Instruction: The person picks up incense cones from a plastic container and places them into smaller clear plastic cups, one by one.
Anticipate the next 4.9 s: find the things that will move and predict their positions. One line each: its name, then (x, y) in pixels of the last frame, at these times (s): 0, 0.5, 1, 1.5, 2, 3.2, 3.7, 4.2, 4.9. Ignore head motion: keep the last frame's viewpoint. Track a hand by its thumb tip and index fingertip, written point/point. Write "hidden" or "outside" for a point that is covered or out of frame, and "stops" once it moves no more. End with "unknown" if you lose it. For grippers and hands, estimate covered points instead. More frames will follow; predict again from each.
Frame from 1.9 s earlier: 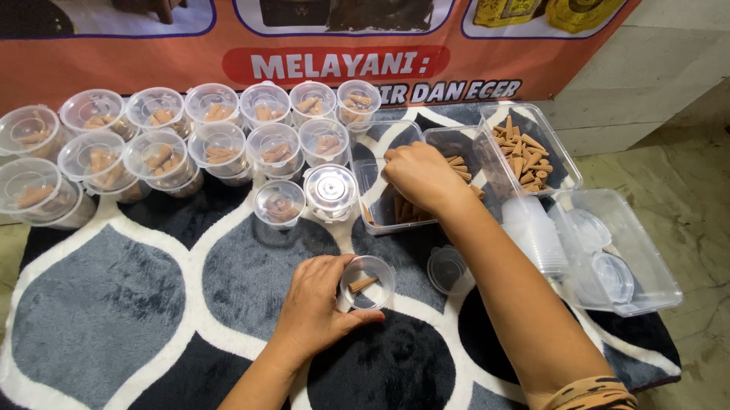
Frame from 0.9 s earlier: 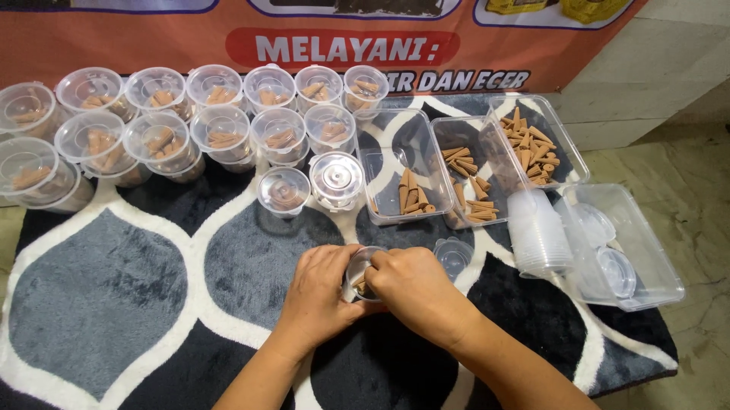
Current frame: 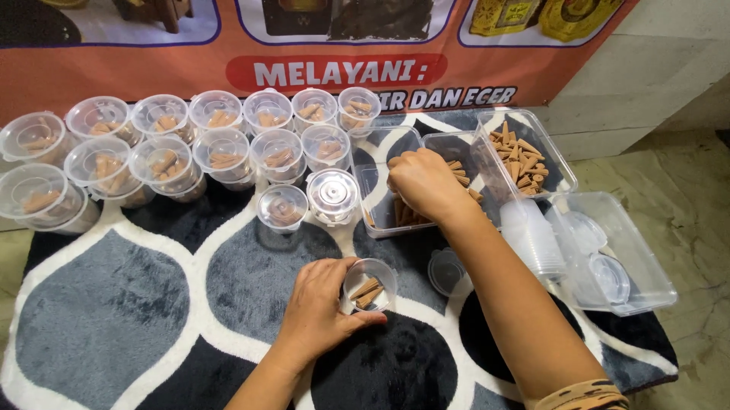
brown incense cone: hidden hidden hidden hidden hidden (396, 228) (378, 260) (365, 284) (364, 284)
right hand: (415, 187)/(411, 192) (409, 188)/(405, 195) (382, 275)/(382, 275) (375, 297)/(375, 292) (404, 223)/(398, 236) (384, 236)/(385, 232) (372, 292)/(375, 294) (393, 209)/(392, 210) (364, 216)/(373, 216)

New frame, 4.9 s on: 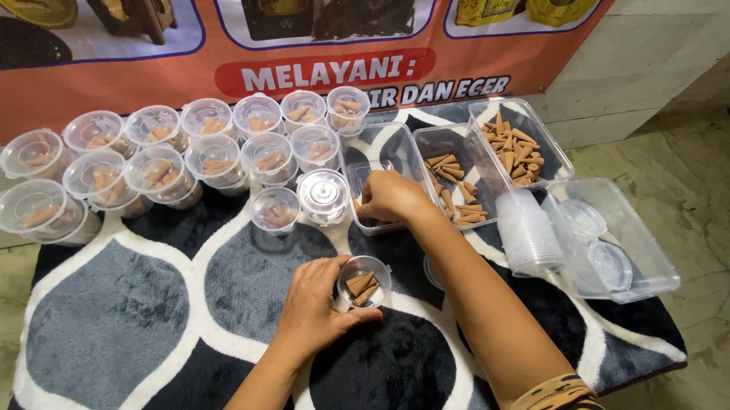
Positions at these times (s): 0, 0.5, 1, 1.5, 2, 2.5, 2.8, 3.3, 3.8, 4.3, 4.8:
clear round plastic lid: (437, 270) (437, 270) (441, 271) (446, 272) (449, 272) (446, 276) (414, 284) (374, 292) (377, 321) (363, 296) (366, 292)
brown incense cone: (359, 208) (361, 206) (355, 266) (357, 273) (358, 278) (357, 281) (356, 283) (354, 285) (352, 287) hidden hidden
right hand: (358, 214)/(368, 213) (365, 216)/(362, 202) (370, 265)/(364, 263) (367, 286)/(369, 283) (458, 262)/(465, 265) (436, 303)/(441, 280) (395, 307)/(407, 238) (378, 325)/(391, 301) (397, 313)/(398, 308) (387, 307)/(380, 305) (368, 321)/(373, 303)

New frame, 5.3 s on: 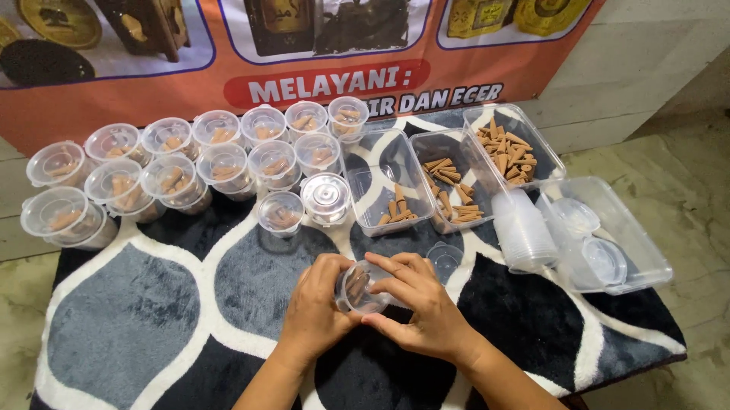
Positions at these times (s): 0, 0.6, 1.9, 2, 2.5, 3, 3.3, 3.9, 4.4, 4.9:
left hand: (372, 308)/(352, 271) (381, 313)/(360, 268) (375, 321)/(368, 268) (375, 321)/(369, 266) (373, 317)/(369, 266) (377, 323)/(368, 268) (376, 314)/(360, 257) (368, 293)/(355, 256) (355, 296)/(352, 253) (358, 301)/(353, 258)
right hand: (362, 319)/(371, 294) (374, 317)/(373, 292) (357, 332)/(366, 265) (364, 329)/(362, 276) (362, 315)/(382, 264) (377, 321)/(363, 281) (378, 303)/(388, 263) (350, 303)/(384, 254) (355, 304)/(378, 252) (360, 309)/(376, 253)

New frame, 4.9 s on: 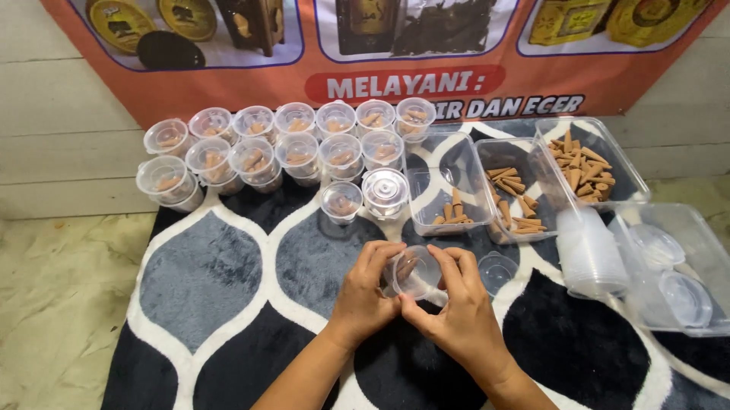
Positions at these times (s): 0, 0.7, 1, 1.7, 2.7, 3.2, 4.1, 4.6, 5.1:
clear plastic cup: (411, 273) (410, 274) (411, 276) (414, 304) (402, 282) (406, 288) (420, 280) (417, 283) (403, 292)
clear round plastic lid: (416, 272) (412, 272) (413, 274) (415, 304) (403, 282) (406, 289) (426, 279) (423, 283) (406, 292)
left hand: (404, 292)/(405, 250) (411, 298)/(404, 250) (417, 302)/(408, 252) (408, 332)/(421, 278) (388, 264)/(399, 245) (389, 269)/(405, 257) (405, 301)/(414, 266) (390, 292)/(403, 268) (403, 286)/(393, 276)
right hand: (405, 299)/(428, 248) (402, 299)/(422, 255) (407, 301)/(416, 262) (437, 332)/(414, 305) (427, 288)/(422, 256) (431, 296)/(423, 274) (414, 297)/(433, 258) (408, 305)/(429, 269) (391, 322)/(411, 288)

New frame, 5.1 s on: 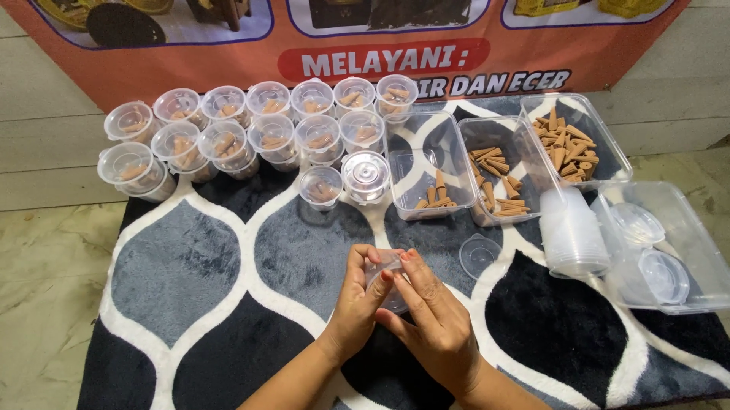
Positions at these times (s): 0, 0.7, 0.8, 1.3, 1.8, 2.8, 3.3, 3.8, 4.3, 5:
clear plastic cup: (388, 279) (377, 284) (379, 283) (377, 286) (372, 290) (406, 277) (409, 268) (408, 259) (403, 248) (403, 244)
clear round plastic lid: (390, 279) (378, 285) (379, 284) (377, 287) (374, 289) (406, 259) (408, 251) (407, 244) (402, 233) (402, 230)
left hand: (387, 274)/(378, 263) (370, 253)/(374, 256) (372, 254)/(376, 260) (371, 256)/(373, 264) (370, 253)/(376, 263) (404, 302)/(393, 251) (412, 289)/(391, 240) (405, 286)/(386, 243) (399, 272)/(382, 233) (399, 262)/(388, 224)
right hand: (376, 310)/(395, 276) (397, 294)/(405, 254) (397, 294)/(400, 254) (397, 295)/(392, 264) (386, 303)/(374, 305) (407, 295)/(412, 257) (408, 285)/(414, 247) (416, 276)/(420, 245) (408, 265)/(412, 232) (404, 268)/(413, 216)

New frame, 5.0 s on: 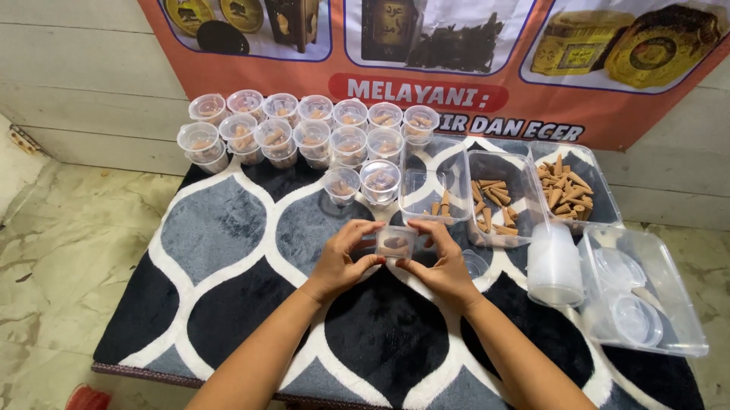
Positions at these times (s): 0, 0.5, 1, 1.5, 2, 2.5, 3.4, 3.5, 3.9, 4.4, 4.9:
clear plastic cup: (396, 243) (397, 238) (398, 241) (396, 242) (335, 192) (345, 177) (199, 185) (200, 185) (201, 186) (207, 183) (207, 183)
clear round plastic lid: (397, 231) (397, 227) (399, 230) (396, 231) (333, 186) (345, 172) (197, 180) (199, 179) (200, 180) stops
lidded clear cup of incense cones: (341, 186) (341, 186) (341, 186) (341, 186) (341, 186) (341, 186) (341, 186) (341, 186) (341, 186) (341, 185) (263, 174)
left hand: (389, 257)/(385, 223) (391, 257)/(384, 222) (388, 258)/(382, 221) (387, 258)/(384, 228) (325, 216)/(332, 199) (346, 199)/(341, 181) (204, 199)/(203, 191) (206, 200)/(204, 191) (205, 203)/(198, 187) (353, 203)/(339, 184) (281, 184)/(263, 177)
right hand: (393, 265)/(409, 221) (398, 258)/(407, 224) (392, 268)/(411, 223) (397, 263)/(409, 229) (396, 261)/(396, 255) (399, 262)/(397, 260) (394, 262)/(394, 260) stops

